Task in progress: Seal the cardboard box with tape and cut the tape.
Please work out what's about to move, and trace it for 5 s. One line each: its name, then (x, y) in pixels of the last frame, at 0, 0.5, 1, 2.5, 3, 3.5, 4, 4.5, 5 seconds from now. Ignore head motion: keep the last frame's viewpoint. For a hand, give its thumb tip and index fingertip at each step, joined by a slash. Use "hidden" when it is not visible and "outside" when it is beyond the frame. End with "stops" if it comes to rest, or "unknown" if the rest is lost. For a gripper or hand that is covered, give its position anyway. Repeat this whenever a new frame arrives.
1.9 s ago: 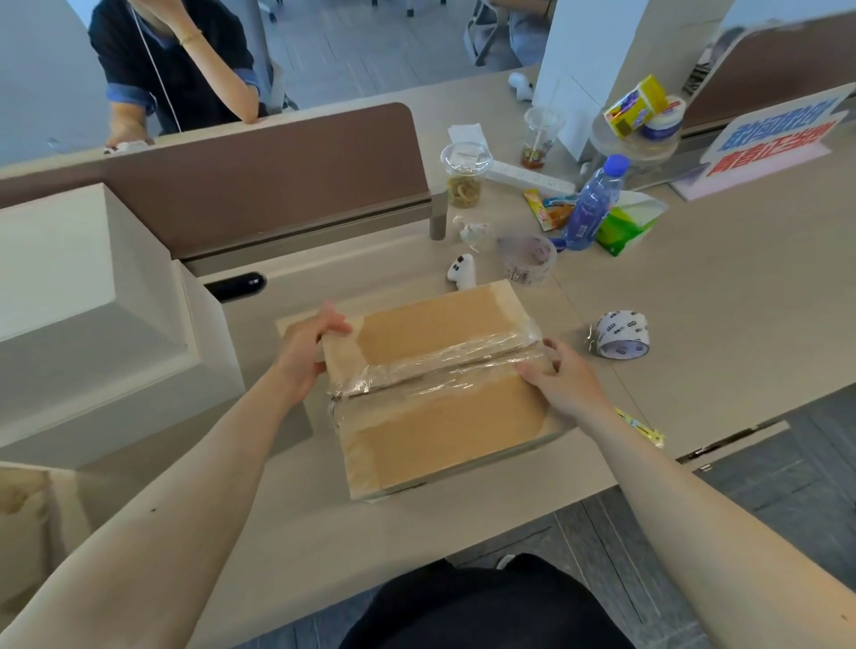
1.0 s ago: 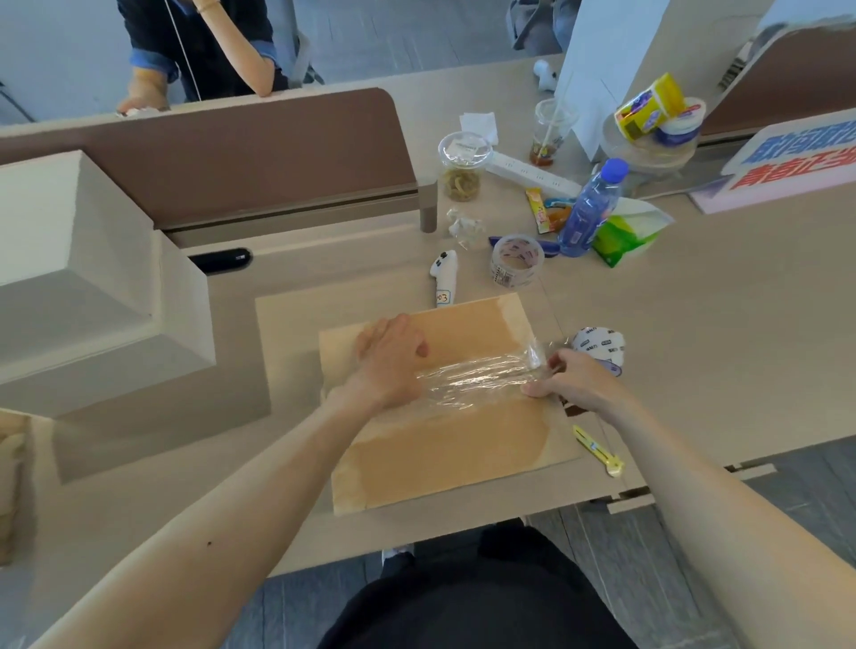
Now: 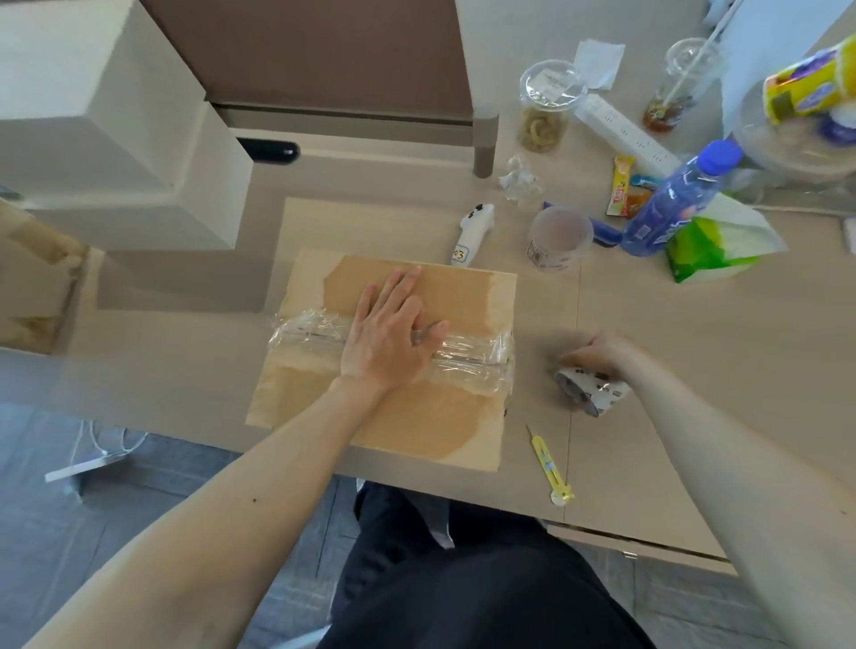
plain brown cardboard box: (388, 359) (386, 358) (390, 359) (390, 359) (389, 356) (396, 358) (364, 360) (381, 359) (385, 362)
tape roll with white printed core: (593, 387) (592, 389) (522, 344) (292, 331) (272, 321) (272, 321) (276, 319) (349, 332) (339, 332)
left hand: (442, 323)/(414, 331) (443, 325)/(413, 332) (420, 303)/(424, 293) (251, 321)/(249, 327) (296, 333)/(296, 335) (296, 344)/(297, 327) (297, 363)/(299, 271) (301, 366)/(325, 282) (318, 295)/(328, 265)
right hand: (560, 362)/(578, 374) (566, 363)/(570, 370) (500, 312)/(495, 305) (261, 316)/(287, 308) (254, 299)/(275, 304) (256, 299)/(283, 324) (241, 301)/(295, 325) (328, 309)/(373, 331) (328, 316)/(364, 346)

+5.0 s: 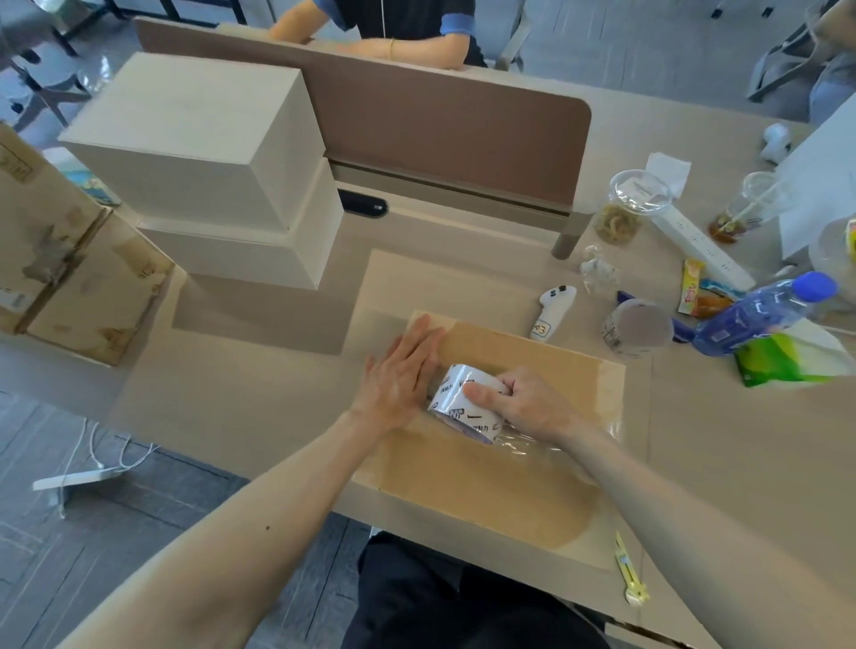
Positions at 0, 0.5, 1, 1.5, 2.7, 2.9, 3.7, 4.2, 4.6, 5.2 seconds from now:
plain brown cardboard box: (495, 435) (498, 440) (503, 437) (504, 439) (503, 438) (503, 438) (512, 436) (534, 439) (538, 443) (531, 454)
tape roll with white printed core: (468, 403) (513, 418) (510, 418) (573, 437) (631, 454) (664, 473) (665, 486) (637, 478) (641, 482) (635, 479)
yellow utility knife: (629, 569) (629, 569) (629, 569) (629, 569) (629, 569) (629, 569) (629, 569) (629, 569) (629, 569) (632, 542)
left hand: (431, 357)/(439, 328) (430, 354)/(440, 326) (455, 358)/(448, 321) (480, 358)/(462, 327) (522, 378)/(502, 338) (528, 380)/(503, 337) (556, 408)/(514, 341) (632, 431)/(623, 402) (639, 461)/(615, 415) (629, 461)/(614, 411)
right hand: (460, 386)/(490, 420) (499, 394)/(547, 423) (505, 407)/(548, 431) (560, 416)/(595, 444) (613, 436)/(661, 457) (636, 444)/(693, 470) (628, 452)/(682, 476) (616, 451)/(648, 467) (675, 493)/(680, 511) (634, 540)/(647, 560)

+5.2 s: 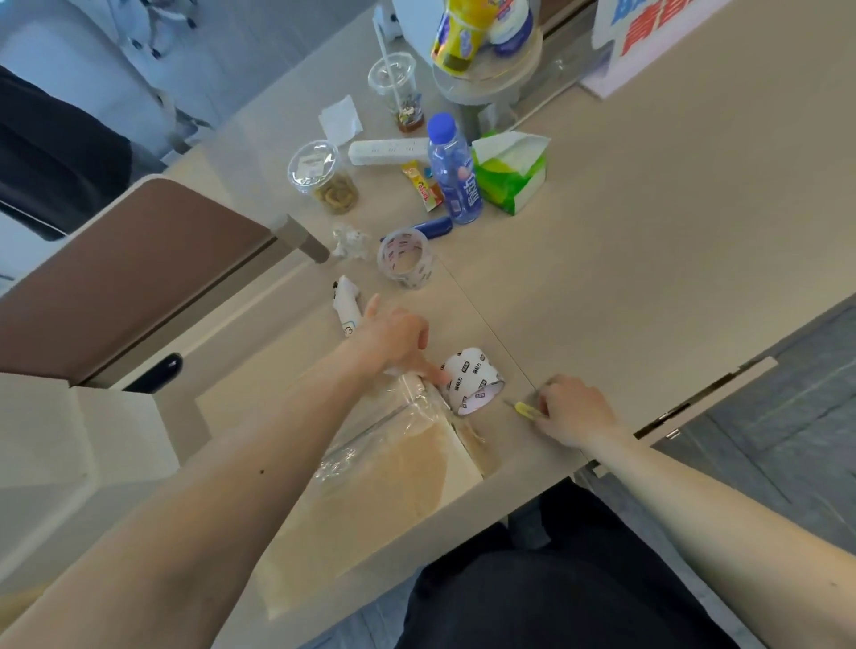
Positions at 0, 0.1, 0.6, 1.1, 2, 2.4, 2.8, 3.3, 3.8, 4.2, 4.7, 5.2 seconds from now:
tape roll with white printed core: (471, 380) (471, 380) (469, 381) (487, 371) (499, 364) (499, 366) (494, 345) (504, 336) (504, 330) (502, 322) (494, 325) (491, 318)
yellow utility knife: (530, 412) (530, 408) (542, 390) (474, 403) (452, 377) (463, 393) (504, 411) (533, 424) stops
left hand: (450, 375)/(417, 348) (456, 369)/(425, 347) (476, 367)/(462, 367) (476, 371)/(473, 359) (457, 357)/(474, 360) (473, 374)/(475, 361) (478, 357)/(465, 340) (474, 351)/(480, 337) (463, 337)/(471, 318) (451, 328)/(453, 312) (455, 324)/(446, 302) (420, 253)/(415, 264)
right hand: (530, 409)/(548, 413) (544, 413)/(549, 412) (542, 397)/(542, 400) (478, 411)/(477, 410) (461, 380)/(460, 380) (470, 400)/(475, 408) (518, 412)/(512, 418) (510, 379)/(533, 351) (513, 345)/(513, 315) (483, 339)/(509, 308) (510, 330)/(500, 303) (496, 317)/(485, 268)

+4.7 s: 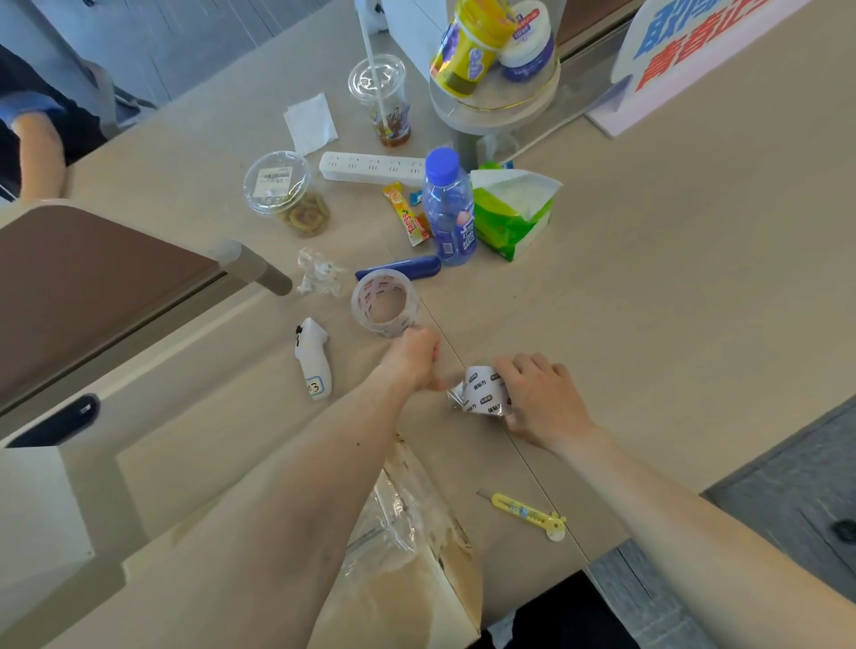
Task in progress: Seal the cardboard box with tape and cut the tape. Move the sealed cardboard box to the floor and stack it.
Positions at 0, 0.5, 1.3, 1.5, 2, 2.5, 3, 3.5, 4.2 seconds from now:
plain brown cardboard box: (368, 555) (368, 555) (306, 574) (313, 562) (325, 545) (262, 589) outside outside outside
tape roll with white printed core: (486, 391) (488, 394) (470, 402) (470, 402) (470, 402) (470, 402) (470, 402) hidden hidden
left hand: (441, 387)/(433, 362) (411, 320)/(403, 333) (225, 598)/(168, 570) (221, 604)/(149, 583) (204, 603)/(189, 590) outside outside outside outside
right hand: (507, 405)/(496, 370) (499, 406)/(484, 337) (275, 600)/(264, 539) (311, 565)/(309, 492) (344, 527)/(371, 471) (275, 548)/(299, 513) outside outside outside

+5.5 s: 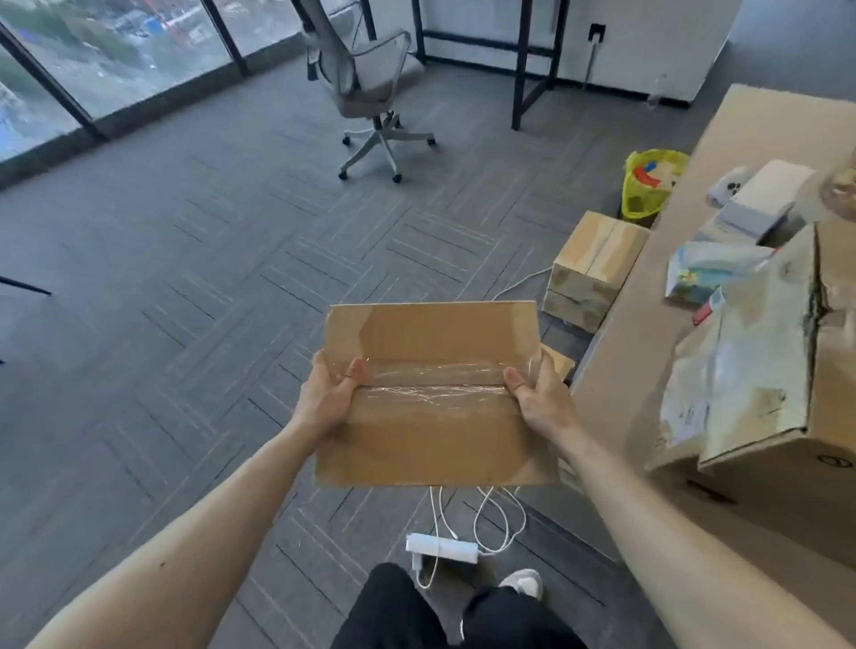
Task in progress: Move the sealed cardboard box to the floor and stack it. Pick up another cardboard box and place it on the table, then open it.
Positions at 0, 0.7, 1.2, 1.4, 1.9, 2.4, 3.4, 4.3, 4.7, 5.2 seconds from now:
plain brown cardboard box: (435, 392) (484, 302) (507, 333) (513, 345) (523, 354) (522, 358) (532, 345) stops
PICO-branded cardboard box: (789, 368) (789, 368) (789, 368) (789, 368) (789, 368) (789, 368) (789, 368) (789, 368) (789, 368) outside
left hand: (362, 356)/(343, 361) (453, 257)/(438, 261) (487, 293)/(478, 292) (492, 309)/(483, 308) (500, 324)/(493, 321) (502, 328)/(493, 322) (619, 160)/(612, 170) outside outside outside
right hand: (503, 365)/(522, 351) (540, 302)/(564, 307) (548, 336)/(562, 344) (550, 349)/(561, 353) (556, 360)/(568, 360) (556, 362)/(567, 367) (626, 192)/(616, 205) outside outside outside

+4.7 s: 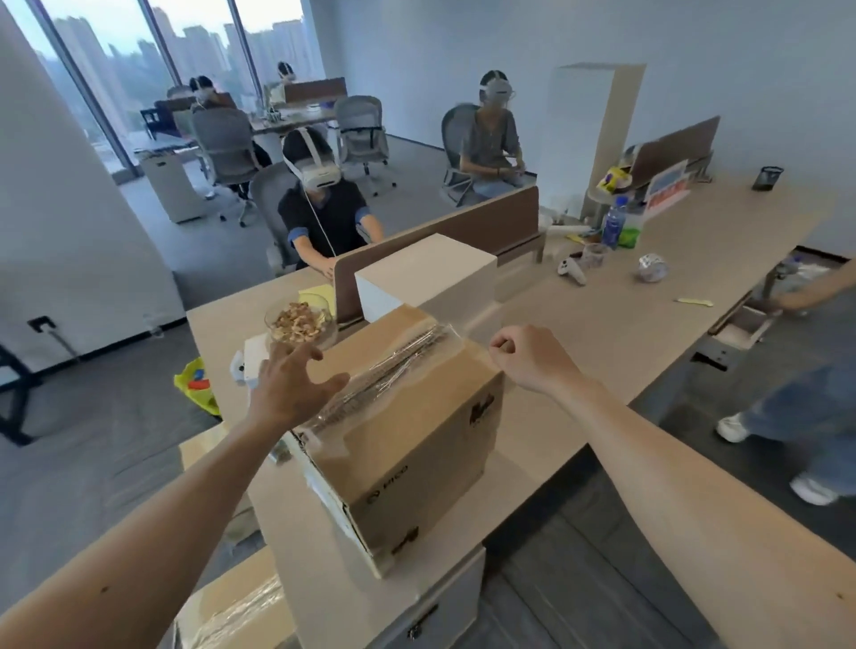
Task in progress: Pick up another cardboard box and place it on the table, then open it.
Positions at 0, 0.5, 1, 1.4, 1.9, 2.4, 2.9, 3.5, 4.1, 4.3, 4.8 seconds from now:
PICO-branded cardboard box: (399, 415) (401, 412) (414, 398) (504, 352) (603, 339) (598, 316) (586, 319) (584, 314) (587, 317) (591, 312) (595, 314)
left hand: (347, 380)/(321, 362) (361, 389)/(305, 368) (383, 372)/(325, 350) (480, 324)/(426, 298) (594, 305)/(546, 282) (588, 289)/(550, 274) (581, 294)/(542, 283) (579, 296)/(553, 282) (580, 301)/(555, 280) (580, 302)/(555, 282) (588, 309)/(557, 281)
right hand: (492, 349)/(489, 356) (438, 325)/(448, 300) (433, 334)/(439, 301) (529, 295)/(530, 265) (637, 287)/(640, 262) (625, 274)/(628, 255) (608, 280)/(604, 264) (604, 274)/(593, 265) (611, 293)/(602, 288) (620, 284)/(615, 273) (655, 281)/(655, 282)

